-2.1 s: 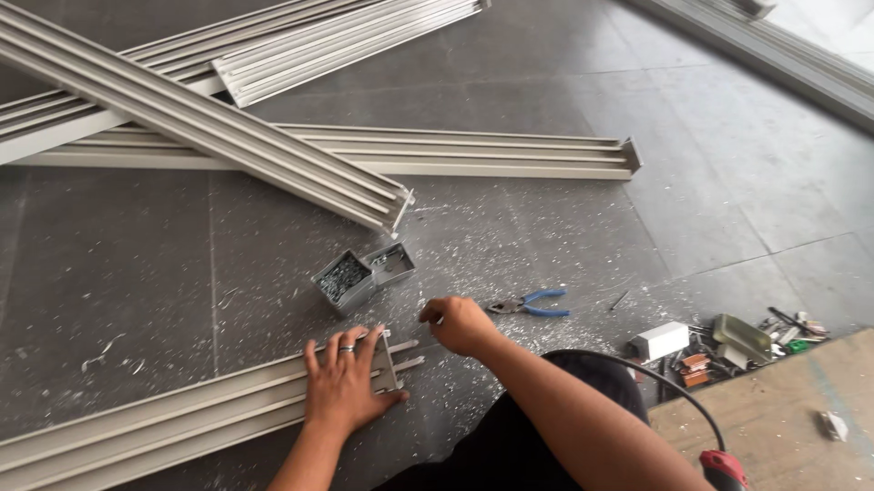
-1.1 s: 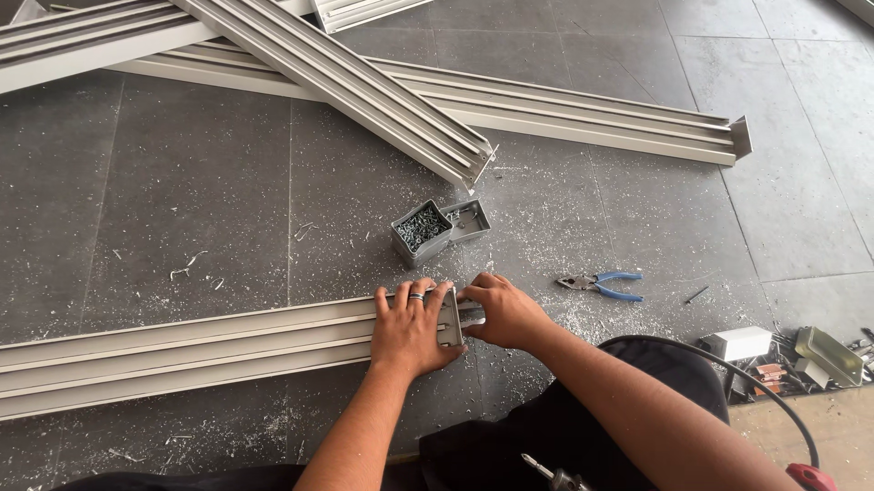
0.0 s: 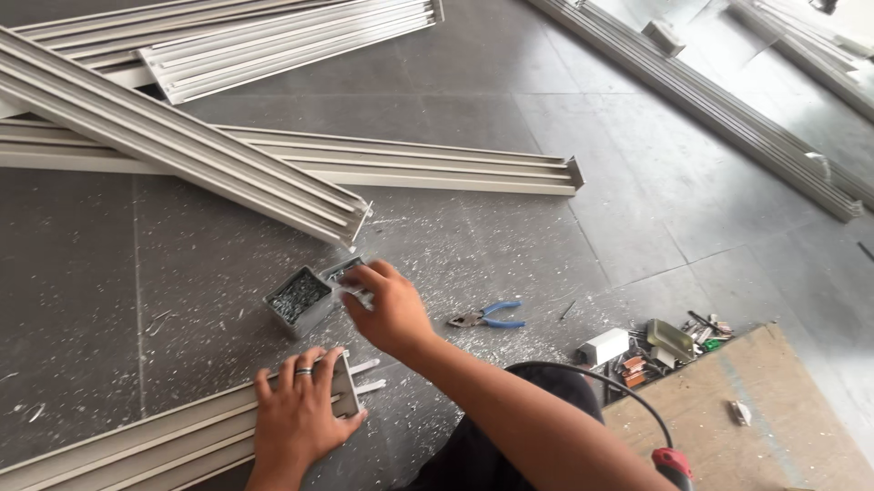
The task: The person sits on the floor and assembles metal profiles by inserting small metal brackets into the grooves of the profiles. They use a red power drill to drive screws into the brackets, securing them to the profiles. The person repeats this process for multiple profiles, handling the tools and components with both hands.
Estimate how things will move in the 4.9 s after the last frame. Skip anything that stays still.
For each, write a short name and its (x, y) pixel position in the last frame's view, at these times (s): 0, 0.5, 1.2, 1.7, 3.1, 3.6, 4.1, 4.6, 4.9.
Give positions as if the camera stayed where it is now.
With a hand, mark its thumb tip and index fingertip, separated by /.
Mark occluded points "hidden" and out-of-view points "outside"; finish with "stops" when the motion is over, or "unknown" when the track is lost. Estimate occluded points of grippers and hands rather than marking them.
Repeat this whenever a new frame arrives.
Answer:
long grooved metal profile: (191, 439) (206, 430) (176, 437) (152, 442) (108, 468) (91, 480) (84, 478) (79, 483) (76, 478)
red power drill: (672, 466) (672, 466) (672, 466) (672, 466) outside (569, 449) (460, 364) (387, 362) (375, 364)
right hand: (342, 301)/(342, 285) (295, 292)/(303, 288) (371, 231)/(374, 222) (410, 368)/(403, 366) outside/(616, 459) (611, 478)/(588, 412) (479, 402)/(455, 336) (397, 392)/(374, 334) (393, 399)/(362, 343)

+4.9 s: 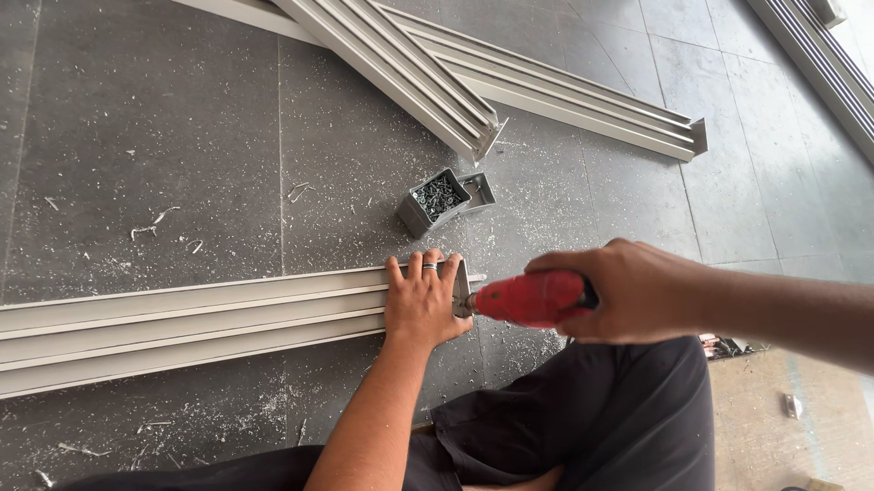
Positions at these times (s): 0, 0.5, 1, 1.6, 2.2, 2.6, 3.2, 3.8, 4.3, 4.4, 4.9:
long grooved metal profile: (232, 325) (226, 324) (238, 318) (218, 318) (262, 299) (278, 306) (256, 306) (256, 306) (256, 306) (254, 301) (261, 305)
red power drill: (535, 299) (538, 311) (536, 315) (532, 305) (580, 316) (612, 283) (613, 267) (594, 277) (595, 269) (605, 264) (609, 266)
left hand: (468, 327)/(452, 253) (466, 329)/(454, 255) (461, 330)/(454, 255) (468, 328)/(452, 240) (460, 318)/(439, 236) (475, 271)/(452, 226) (430, 188)/(417, 186) (430, 179)/(435, 177) (456, 215)/(445, 194) (444, 288)/(427, 217) (415, 318)/(418, 241)
right hand: (560, 337)/(522, 274) (576, 345)/(518, 298) (592, 341)/(514, 302) (577, 335)/(512, 281) (579, 307)/(568, 304) (652, 278)/(602, 273) (647, 263)/(592, 247) (631, 277)/(570, 265) (634, 281)/(575, 264) (644, 277)/(583, 259) (651, 277)/(590, 256)

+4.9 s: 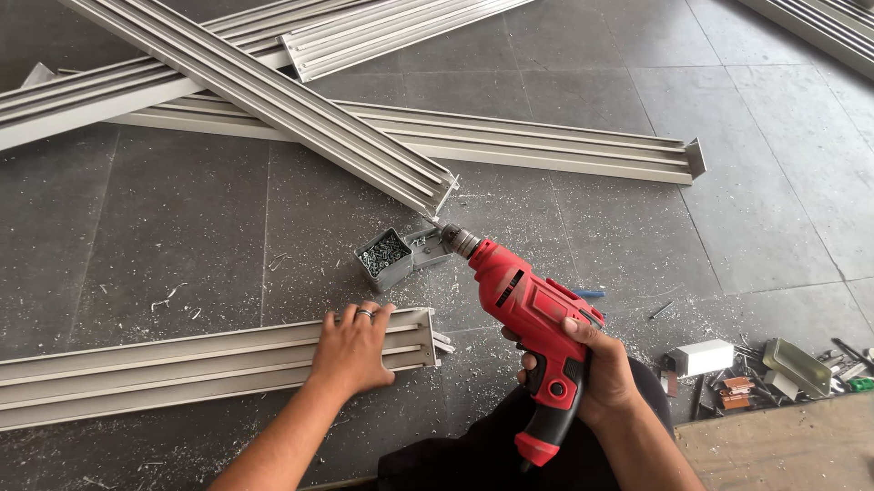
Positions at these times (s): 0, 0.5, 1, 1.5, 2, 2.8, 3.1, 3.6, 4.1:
long grooved metal profile: (218, 368) (226, 376) (224, 392) (233, 392) (231, 398) (221, 385) (204, 393) (217, 389) (223, 386)
red power drill: (533, 314) (531, 317) (532, 311) (601, 292) (537, 333) (469, 322) (465, 320) (476, 319) (482, 319)
left hand: (384, 376)/(385, 302) (388, 394)/(389, 317) (390, 394)/(387, 318) (411, 392)/(400, 309) (443, 392)/(445, 309) (444, 394)/(447, 312) (444, 399)/(450, 315) stops
right hand: (570, 322)/(525, 304) (568, 323)/(524, 307) (571, 319)/(527, 301) (640, 312)/(604, 288) (533, 360)/(520, 301) (497, 357)/(462, 303) (489, 351)/(456, 296) (493, 353)/(468, 294) (499, 354)/(471, 294)

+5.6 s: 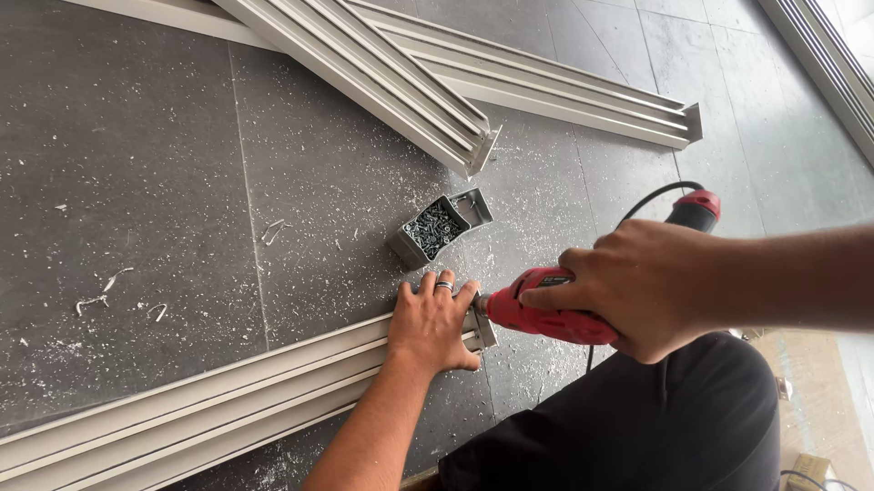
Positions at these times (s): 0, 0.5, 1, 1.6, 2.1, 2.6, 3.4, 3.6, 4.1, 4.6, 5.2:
long grooved metal profile: (246, 409) (249, 412) (248, 411) (243, 412) (236, 416) (230, 412) (224, 410) (226, 408) (228, 402) (224, 401) (248, 404)
red power drill: (560, 307) (565, 302) (555, 296) (565, 300) (564, 310) (638, 338) (616, 332) (627, 334) (611, 318) (561, 301) (670, 449)
left hand: (475, 372)/(470, 281) (478, 368)/(474, 262) (480, 365)/(471, 259) (482, 367)/(470, 260) (477, 364)/(454, 261) (472, 359)/(437, 280) (472, 356)/(437, 276) (472, 354)/(437, 276) (471, 351)/(435, 273) (471, 348)/(436, 269) (432, 374)/(410, 275)
right hand: (615, 333)/(527, 303) (616, 324)/(522, 293) (604, 317)/(519, 284) (618, 324)/(527, 285) (595, 328)/(527, 284) (575, 329)/(555, 279) (560, 316)/(563, 290) (569, 321)/(562, 293) (570, 323)/(554, 276) (593, 323)/(521, 275) (687, 446)/(692, 410)

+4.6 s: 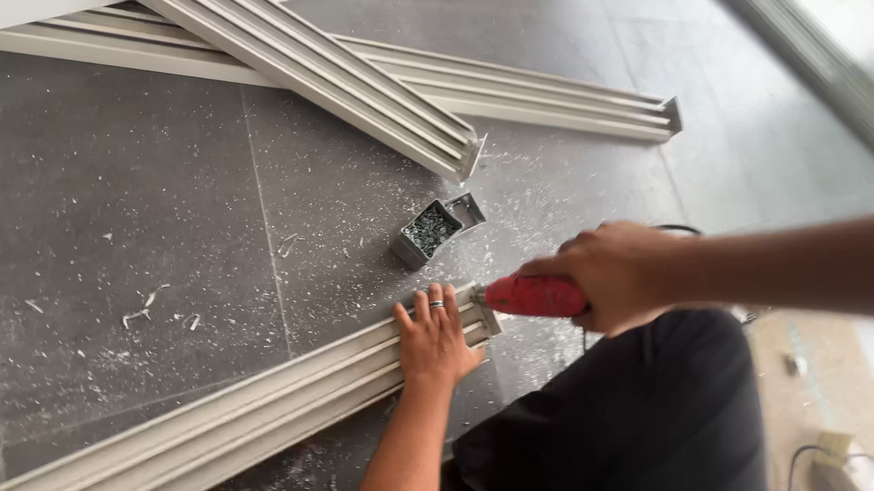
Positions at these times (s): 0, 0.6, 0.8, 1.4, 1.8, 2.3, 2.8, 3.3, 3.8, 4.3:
long grooved metal profile: (259, 415) (325, 450) (328, 425) (244, 472) outside (295, 474) (350, 355) (361, 331) (360, 352) (322, 396)
red power drill: (539, 295) (694, 450) (673, 460) outside stops
small metal end bracket: hidden hidden hidden hidden hidden hidden hidden hidden (663, 273) (679, 221)
left hand: (485, 358)/(446, 285) (448, 384)/(420, 291) (370, 398)/(337, 313) (271, 308)/(133, 171) unknown
right hand: (584, 319)/(516, 280) (718, 450)/(717, 411) (700, 450)/(703, 421) (564, 348)/(544, 275) (456, 349)/(469, 227) (427, 397)/(377, 304) (617, 233)/(627, 198) (659, 281)/(673, 256) (655, 280)/(673, 266) (710, 203)/(659, 210)

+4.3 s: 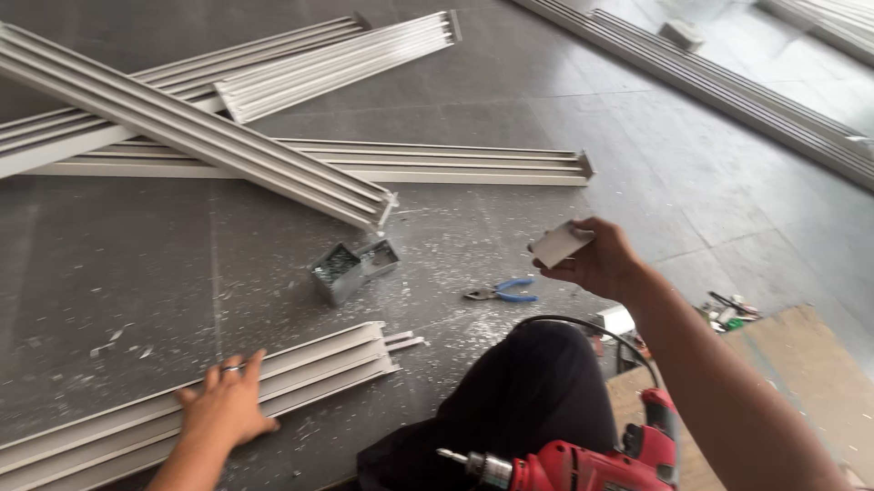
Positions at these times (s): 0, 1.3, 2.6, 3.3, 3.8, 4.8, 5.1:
long grooved metal profile: (198, 406) (113, 460) (160, 428) (183, 425) (182, 427) (192, 421) (193, 419)
small metal end bracket: (560, 244) (374, 342) (411, 328) (400, 344) (390, 355) stops
left hand: (277, 430)/(256, 349) (370, 352)/(360, 339) (312, 407)/(288, 334) (325, 411)/(305, 340) (387, 401)/(343, 327) (398, 389)/(371, 328) (397, 389)/(370, 328)
right hand: (574, 224)/(549, 238) (388, 356)/(381, 339) (408, 343)/(410, 320) (393, 349)/(401, 340) (409, 350)/(405, 336) (406, 363)/(389, 343) (414, 362)/(399, 345)

